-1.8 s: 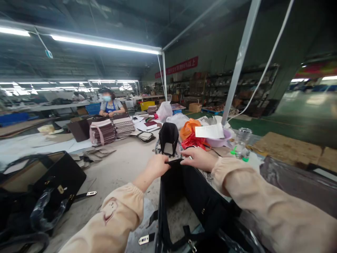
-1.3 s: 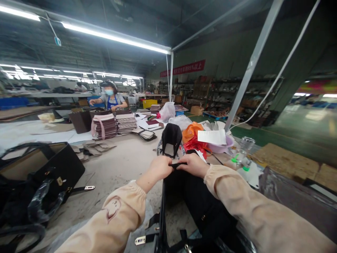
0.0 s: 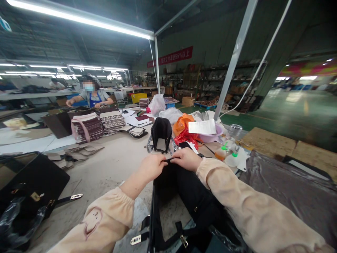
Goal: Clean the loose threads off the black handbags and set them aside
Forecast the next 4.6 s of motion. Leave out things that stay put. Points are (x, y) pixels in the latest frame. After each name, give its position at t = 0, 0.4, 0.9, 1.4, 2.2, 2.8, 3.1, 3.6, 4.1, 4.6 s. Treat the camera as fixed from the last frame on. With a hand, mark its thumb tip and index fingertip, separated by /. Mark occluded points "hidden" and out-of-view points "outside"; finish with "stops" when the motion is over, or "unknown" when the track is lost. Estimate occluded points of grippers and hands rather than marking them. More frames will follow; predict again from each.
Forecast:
black handbag: (182, 207) (184, 208) (181, 204) (179, 187) (175, 179) (179, 189) (185, 201) (182, 202) stops
right hand: (171, 161)/(171, 162) (171, 160)/(171, 162) (171, 162)/(172, 164) (171, 160)/(173, 164) (173, 161)/(172, 164) (171, 157)/(175, 164) (181, 148)/(179, 155) (175, 156)/(175, 158) (176, 157)/(179, 160) (182, 153)/(184, 156)

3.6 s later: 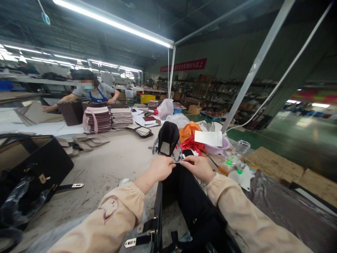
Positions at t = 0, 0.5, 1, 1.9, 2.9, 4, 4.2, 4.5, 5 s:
black handbag: (184, 211) (185, 212) (185, 213) (185, 213) (177, 204) (182, 197) (181, 198) (183, 200) (180, 204)
left hand: (175, 165)/(171, 168) (175, 165)/(172, 167) (175, 165)/(171, 168) (174, 165)/(171, 168) (178, 168)/(180, 169) (183, 169)/(180, 172) (187, 168)/(188, 171) (185, 169)/(187, 171) (186, 169)/(181, 170)
right hand: (182, 162)/(182, 164) (183, 164)/(186, 167) (190, 160)/(191, 164) (189, 170)/(180, 155) (191, 189)/(186, 175) (198, 184)/(190, 176) (198, 179)/(193, 179) (191, 174)/(191, 177) (190, 167)/(188, 166)

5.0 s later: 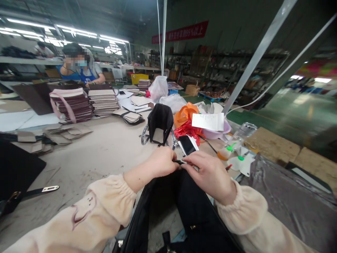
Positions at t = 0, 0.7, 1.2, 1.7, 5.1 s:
black handbag: (171, 214) (170, 216) (170, 214) (172, 213) (168, 228)
right hand: (186, 164)/(182, 162) (181, 157)/(183, 163) (190, 151)/(192, 156) (213, 182)/(213, 190) unknown

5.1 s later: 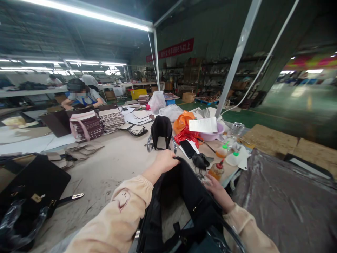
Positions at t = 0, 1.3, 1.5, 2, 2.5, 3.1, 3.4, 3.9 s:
black handbag: (176, 211) (179, 208) (180, 207) (179, 205) (179, 204) stops

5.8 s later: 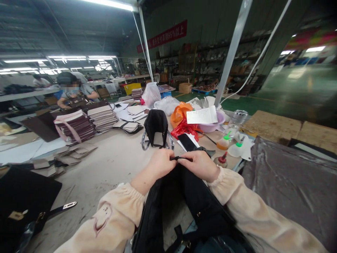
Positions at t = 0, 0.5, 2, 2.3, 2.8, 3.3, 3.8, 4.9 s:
black handbag: (180, 211) (179, 210) (178, 209) (178, 209) (178, 208) (177, 207) (177, 211) outside
right hand: (180, 159)/(176, 161) (179, 158)/(180, 165) (184, 154)/(177, 153) (182, 156)/(179, 160) (186, 155)/(180, 154) (182, 155)/(178, 159) (203, 196)/(197, 174) outside

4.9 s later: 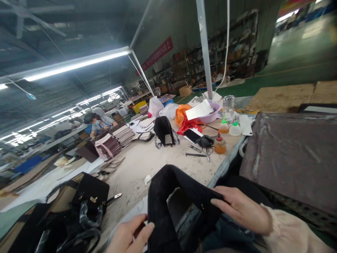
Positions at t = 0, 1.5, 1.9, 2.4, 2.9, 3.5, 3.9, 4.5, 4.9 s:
black handbag: (182, 211) (174, 202) (177, 202) (174, 205) (175, 205) (173, 204) stops
right hand: (213, 199)/(203, 198) (179, 188)/(177, 173) (176, 180)/(174, 166) (183, 182)/(177, 173) (184, 174)/(188, 178) (173, 166)/(179, 170) (180, 174)/(189, 179) (172, 166)/(179, 170) (181, 179)/(191, 182)

